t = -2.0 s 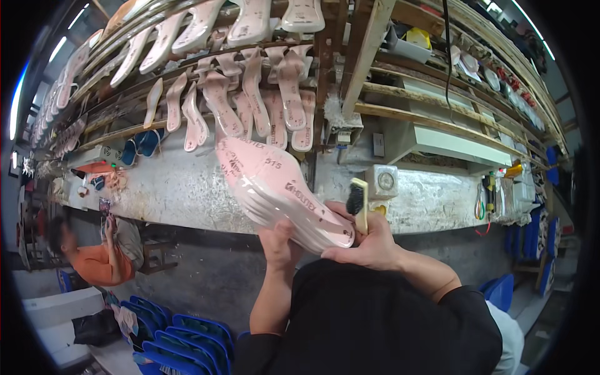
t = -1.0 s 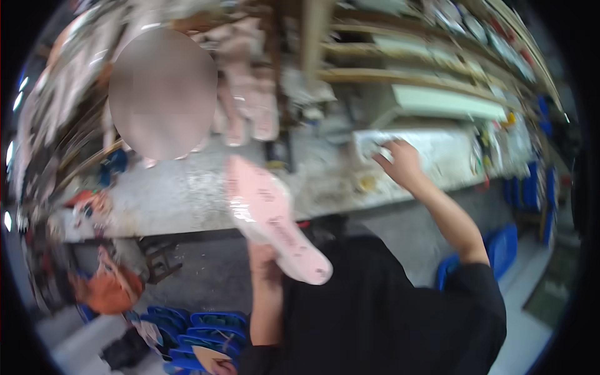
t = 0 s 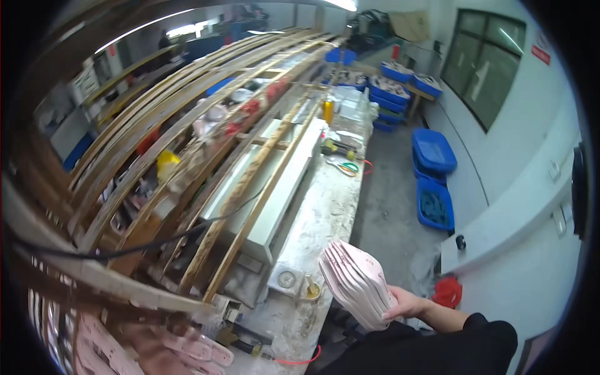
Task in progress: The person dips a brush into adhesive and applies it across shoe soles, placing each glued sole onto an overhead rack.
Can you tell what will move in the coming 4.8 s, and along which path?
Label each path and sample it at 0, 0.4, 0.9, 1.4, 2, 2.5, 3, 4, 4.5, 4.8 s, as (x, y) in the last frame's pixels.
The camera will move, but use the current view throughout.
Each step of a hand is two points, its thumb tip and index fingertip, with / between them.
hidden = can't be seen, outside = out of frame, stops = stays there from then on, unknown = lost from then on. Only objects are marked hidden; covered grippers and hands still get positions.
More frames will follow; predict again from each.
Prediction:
stack of pink shoe soles: (356, 283) (346, 270) (332, 254) (321, 285) (341, 256) (326, 274) (320, 310) outside (283, 351) (277, 351)
left hand: (158, 312)/(153, 312) (142, 328)/(141, 329) outside outside outside (329, 272)/(314, 258) (343, 258)/(324, 247) (335, 368)/(301, 371) (319, 355)/(280, 347) (310, 352)/(273, 342)
right hand: (382, 317)/(368, 289) (377, 297)/(354, 272) (374, 256)/(345, 253) (367, 295)/(327, 282) (379, 276)/(341, 263) (372, 297)/(329, 291) (390, 299)/(353, 270) (360, 365)/(319, 351) (345, 360)/(309, 332) (335, 352)/(303, 327)

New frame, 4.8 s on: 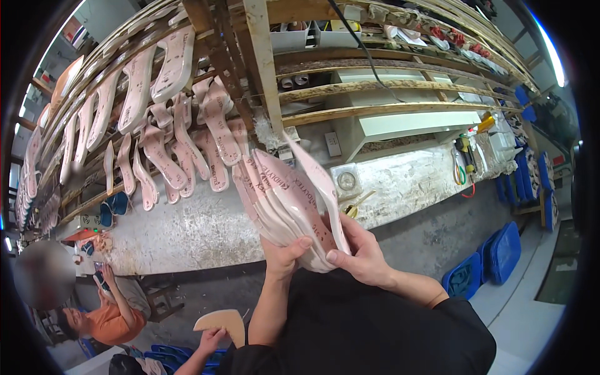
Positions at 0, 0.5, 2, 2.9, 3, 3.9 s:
stack of pink shoe soles: (284, 209) (287, 201) (297, 216) (301, 268) (311, 261) (324, 275)
left hand: (308, 237)/(287, 202) (309, 227)/(288, 199) (284, 222)/(286, 199) (285, 279)/(305, 248) (297, 268)/(319, 244) (314, 298)/(328, 262)
right hand: (327, 258)/(325, 213) (317, 255)/(320, 209) (312, 272)/(326, 227) (363, 250)/(356, 226) (377, 232)/(377, 206) (367, 203)/(364, 199)

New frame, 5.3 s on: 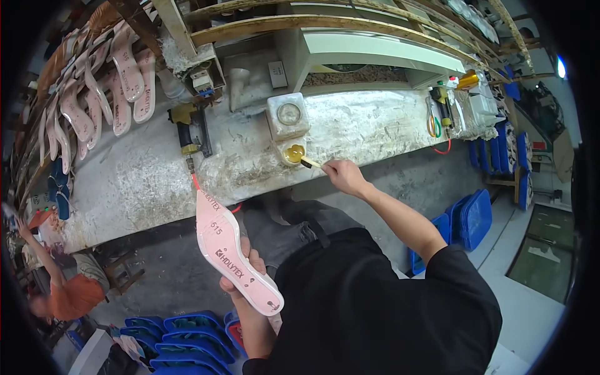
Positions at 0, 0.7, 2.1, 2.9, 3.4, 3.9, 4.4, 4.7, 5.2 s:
stack of pink shoe soles: (232, 253) (242, 245) (248, 245) (190, 224) (177, 224) (180, 221) (187, 232) (191, 236) (193, 230)
glue brush with black bristles: (314, 164) (336, 169) (313, 182) (204, 187) (185, 191) (199, 237) (201, 225) (200, 244) (193, 307)
left hand: (222, 284)/(231, 229) (238, 261)/(247, 239) (260, 328)/(254, 224) (180, 298)/(209, 216) (188, 301)/(192, 209) (187, 288)/(198, 202) (176, 280)/(203, 194) (174, 274)/(207, 200) (168, 256)/(211, 204)
right hand: (325, 166)/(328, 169) (349, 172)/(340, 180) (350, 174)/(331, 161) (272, 176)/(245, 160) (236, 191)/(213, 173) (249, 225)/(224, 215) (247, 217)/(222, 204) (247, 231)/(217, 220) (234, 289)/(209, 282)

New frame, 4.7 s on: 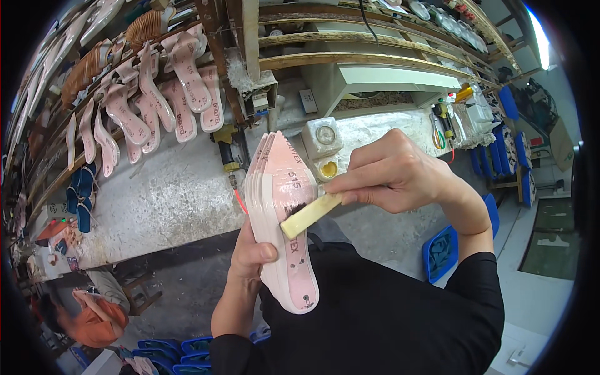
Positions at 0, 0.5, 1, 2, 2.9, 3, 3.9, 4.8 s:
stack of pink shoe soles: (280, 221) (279, 218) (273, 228) (264, 222) (216, 191) (198, 201) (222, 222) (299, 233)
glue brush with black bristles: (312, 214) (308, 268) (292, 218) (281, 181) (433, 189) (487, 161) outside (339, 181)
pink pointed shoe sole: hidden hidden hidden hidden (308, 133) (381, 60) outside hidden
left hand: (273, 250)/(284, 195) (264, 237)/(287, 199) (246, 251)/(283, 207) (251, 267)/(271, 207) (221, 234)/(217, 169) (201, 243)/(211, 181) (212, 243)/(214, 212) (290, 262)/(293, 218)
right hand: (350, 199)/(334, 189) (339, 247)/(322, 243) (329, 199)/(314, 189) (327, 159)/(314, 147) (376, 246)/(374, 191) (438, 213)/(426, 132) outside (350, 182)/(349, 182)

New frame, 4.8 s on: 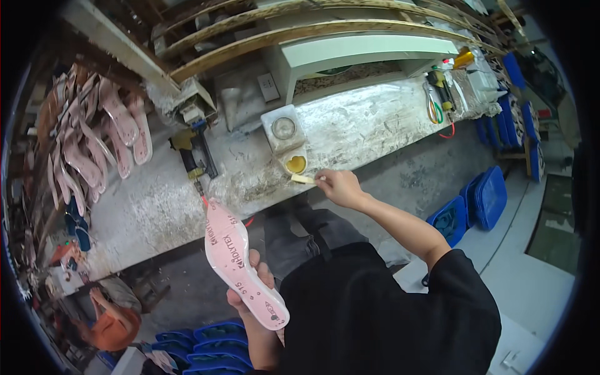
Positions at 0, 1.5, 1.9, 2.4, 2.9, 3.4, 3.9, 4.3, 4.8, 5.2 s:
stack of pink shoe soles: (240, 262) (295, 236) (286, 265) (280, 287) (268, 285) (286, 278) (270, 284) (246, 292) (220, 273) (202, 268)
glue brush with black bristles: (307, 179) (318, 199) (314, 283) (291, 235) (339, 299) (318, 270) (316, 307) (258, 261) (239, 316) (240, 343)
left hand: (227, 297)/(238, 243) (304, 271)/(293, 217) (305, 326)/(287, 251) (300, 353)/(284, 270) (283, 341)/(278, 277) (312, 329)/(282, 255) (302, 336)/(260, 251) (241, 339)/(254, 256) (189, 303)/(227, 235) (170, 298)/(210, 236)
right hand: (318, 180)/(319, 179) (345, 199)/(334, 191) (354, 254)/(339, 259) (334, 227)/(318, 221) (371, 270)/(358, 272) (369, 248)/(352, 248) (354, 275)/(336, 283) (312, 241)/(285, 240) (285, 286)/(247, 294) (291, 348)/(242, 306)

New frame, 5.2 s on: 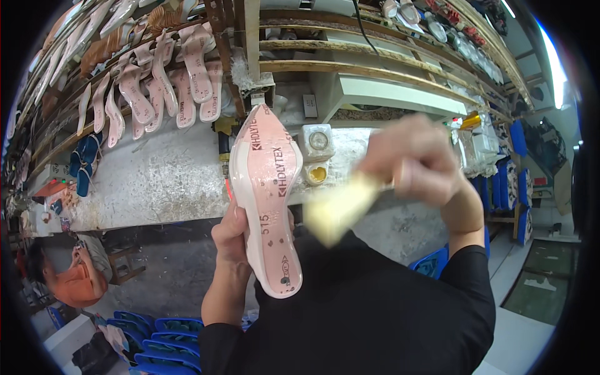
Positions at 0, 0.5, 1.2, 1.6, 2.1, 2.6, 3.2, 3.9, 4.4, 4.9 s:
stack of pink shoe soles: (266, 199) (252, 193) (284, 141) (256, 83) (215, 161) (290, 186) (350, 224) (326, 228) (336, 231) (344, 220)
glue brush with black bristles: (342, 206) (271, 125) (409, 146) (467, 136) outside (360, 165) (412, 185) (397, 191) (392, 153) (381, 219)
pink pointed shoe sole: hidden hidden hidden (391, 28) outside outside outside hidden hidden hidden
left hand: (231, 214)/(274, 181) (220, 231)/(262, 178) (253, 170)/(293, 129) (263, 128)/(247, 75) (191, 182)/(208, 151) (297, 200)/(302, 163) (353, 287)/(347, 220) (333, 284)/(327, 225) (344, 288)/(333, 222) (356, 263)/(338, 208)
right hand: (391, 181)/(358, 169) (326, 127)/(308, 108) (417, 216)/(385, 146) (420, 140)/(425, 91) outside (381, 184)/(374, 173) (426, 187)/(424, 178) (413, 200)/(415, 187) (411, 165)/(406, 152) (404, 206)/(399, 200)

